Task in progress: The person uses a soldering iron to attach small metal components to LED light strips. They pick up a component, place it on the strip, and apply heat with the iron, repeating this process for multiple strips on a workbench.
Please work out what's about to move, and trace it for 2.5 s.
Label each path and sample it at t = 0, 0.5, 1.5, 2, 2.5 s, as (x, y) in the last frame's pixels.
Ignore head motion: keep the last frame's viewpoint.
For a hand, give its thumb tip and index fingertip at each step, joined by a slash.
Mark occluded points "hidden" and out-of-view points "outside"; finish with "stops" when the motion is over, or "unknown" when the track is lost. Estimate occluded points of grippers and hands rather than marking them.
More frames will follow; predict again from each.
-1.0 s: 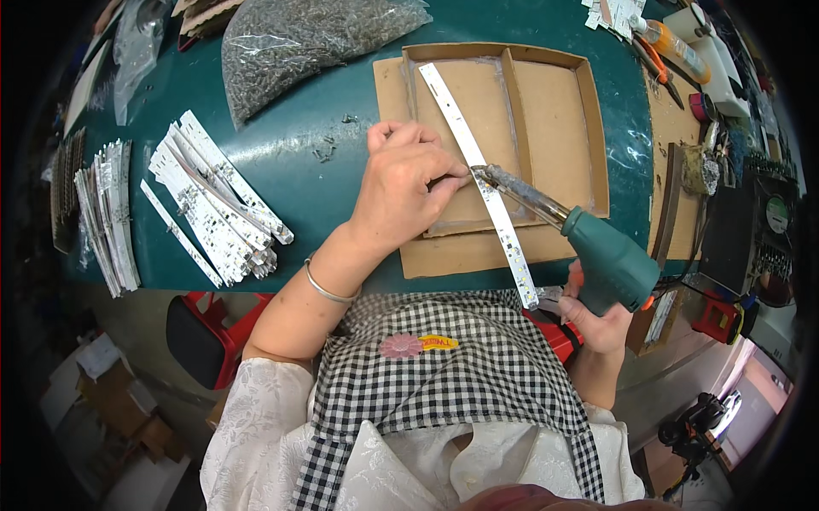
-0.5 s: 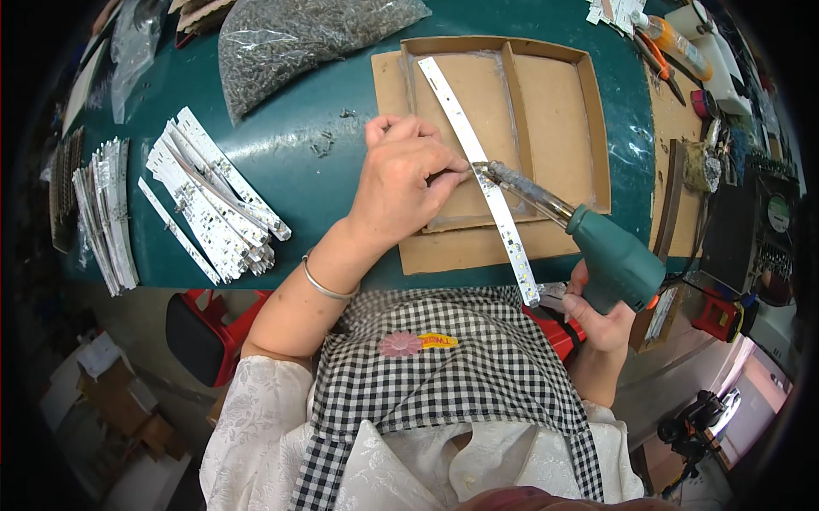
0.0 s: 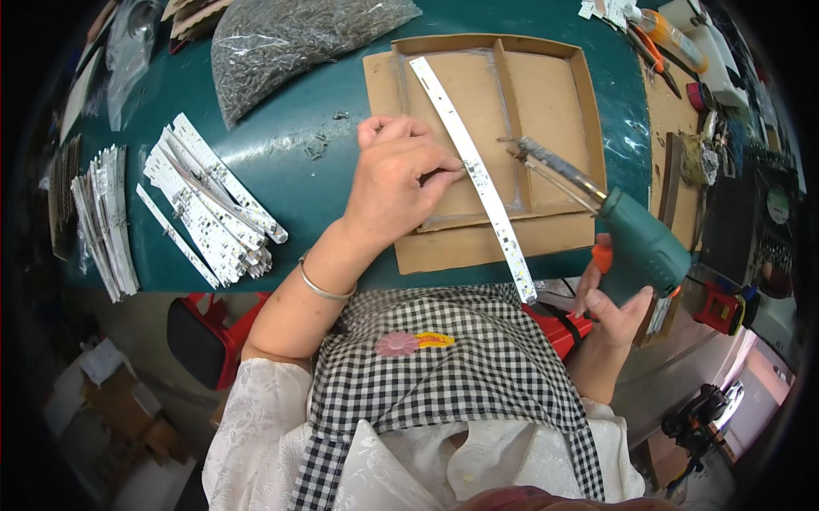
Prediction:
green soldering gun: (636, 234) (711, 234) (692, 221) stops
white LED strip: (477, 174) (477, 174) (477, 174) (523, 161) (406, 130)
left hand: (455, 172)/(454, 168) (440, 167)/(444, 161) (435, 192)/(436, 166) (421, 252)/(420, 245) (393, 337)/(384, 338)
right hand: (593, 293)/(610, 230) (708, 264)/(694, 230) (565, 232)/(569, 213) (636, 237)/(618, 214) (594, 217)/(555, 179)

